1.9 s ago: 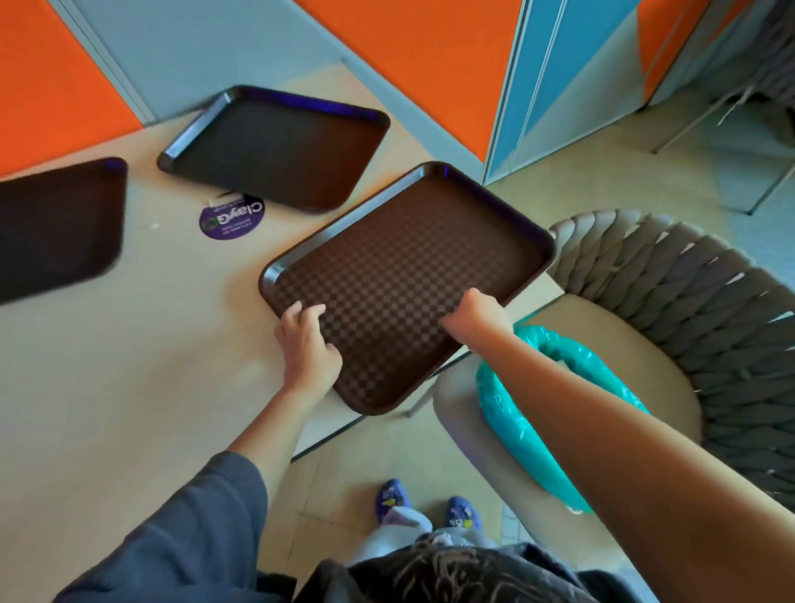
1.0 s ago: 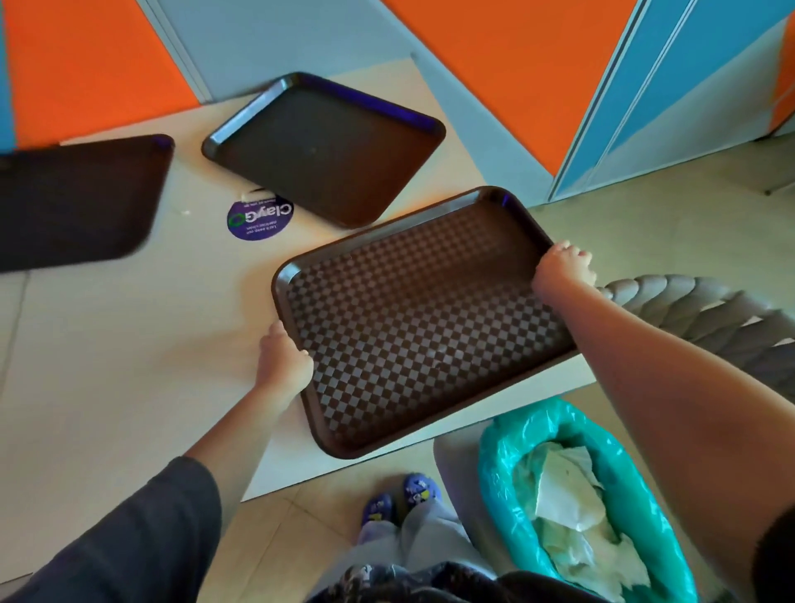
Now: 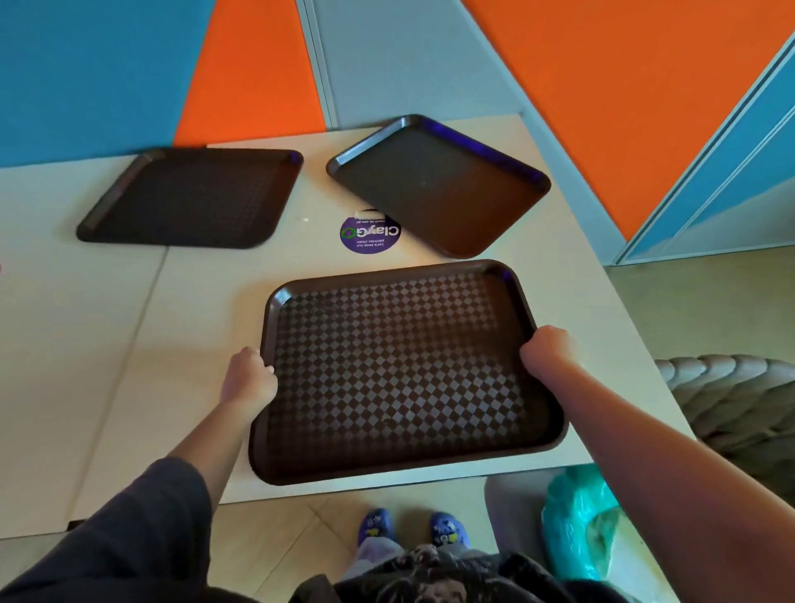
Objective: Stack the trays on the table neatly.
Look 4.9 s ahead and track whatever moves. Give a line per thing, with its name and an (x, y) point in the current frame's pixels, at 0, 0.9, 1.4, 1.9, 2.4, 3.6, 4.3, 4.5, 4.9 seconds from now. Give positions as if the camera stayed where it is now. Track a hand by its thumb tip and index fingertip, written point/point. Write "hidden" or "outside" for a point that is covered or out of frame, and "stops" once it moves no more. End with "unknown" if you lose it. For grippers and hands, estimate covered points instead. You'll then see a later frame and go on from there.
brown checkered tray: (401, 369) (406, 414) (406, 414) (406, 414) (406, 414) (406, 414) hidden hidden hidden
black plastic tray: (440, 184) (440, 184) (440, 184) (434, 185) (429, 185) (394, 340) (402, 364) (403, 359) (410, 373)
left hand: (267, 368)/(257, 364) (323, 248)/(314, 242) (370, 199)/(359, 196) (374, 198)/(359, 189) (368, 202)/(327, 186) (251, 347)/(241, 363) (263, 383)/(256, 371) (264, 381)/(256, 363) (255, 350)/(242, 347)
right hand: (535, 347)/(539, 346) (478, 264)/(488, 252) (491, 216)/(510, 219) (503, 234)/(515, 229) (501, 224)/(520, 214) (528, 343)/(531, 334) (535, 357)/(543, 348) (532, 357)/(545, 343) (488, 324)/(496, 292)

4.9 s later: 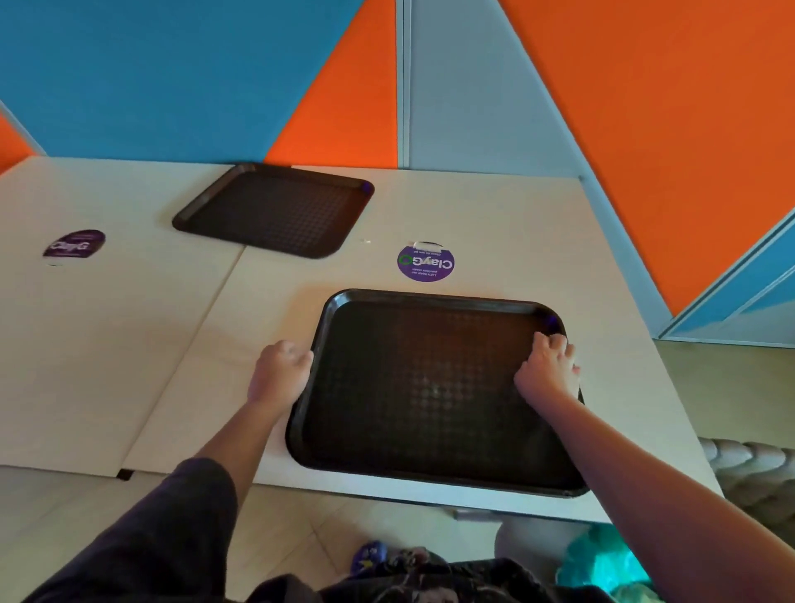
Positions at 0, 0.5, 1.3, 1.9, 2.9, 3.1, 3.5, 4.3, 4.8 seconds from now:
brown checkered tray: (277, 209) (277, 209) (281, 217) (284, 221) (407, 306) (433, 346) (436, 375) (437, 389) (428, 392)
left hand: (309, 351)/(295, 346) (257, 288)/(250, 283) (199, 220)/(184, 210) (171, 239)/(181, 234) (270, 342)/(284, 316) (305, 365)/(311, 364) (301, 375)/(297, 379) (317, 361)/(297, 354) (296, 373)/(283, 381)
right hand: (528, 366)/(539, 338) (396, 289)/(402, 266) (335, 237)/(353, 240) (356, 245)/(357, 242) (539, 348)/(529, 338) (574, 396)/(561, 386) (581, 430)/(583, 413) (567, 401)/(590, 407) (561, 411)/(574, 425)

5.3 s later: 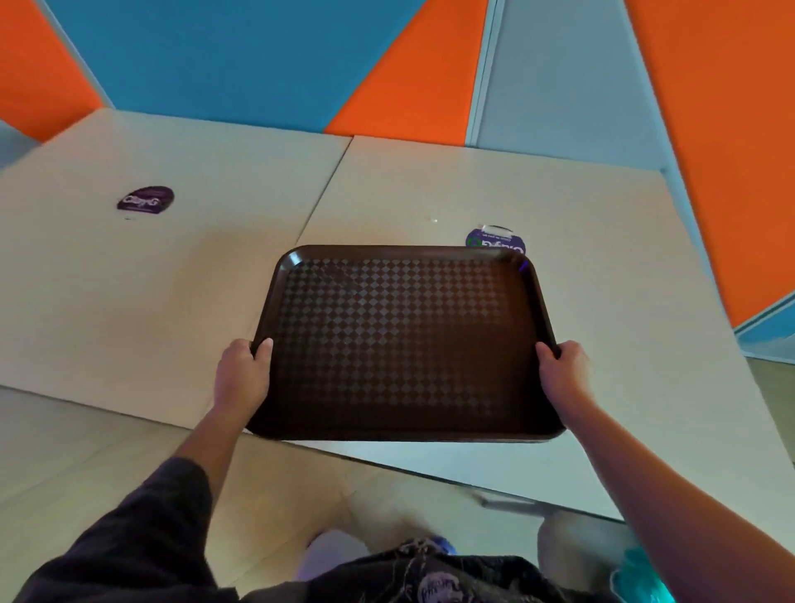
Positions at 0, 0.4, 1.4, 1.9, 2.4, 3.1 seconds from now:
brown checkered tray: (406, 341) (289, 307) (118, 183) (72, 155) (106, 148) (119, 140)
left hand: (265, 336)/(257, 352) (148, 304)/(146, 321) outside outside (19, 140)/(18, 145) (39, 134)/(48, 138)
right hand: (542, 342)/(546, 357) (420, 303)/(427, 318) (230, 183)/(238, 199) (165, 181)/(166, 182) (185, 173)/(192, 175) (181, 154)/(194, 159)

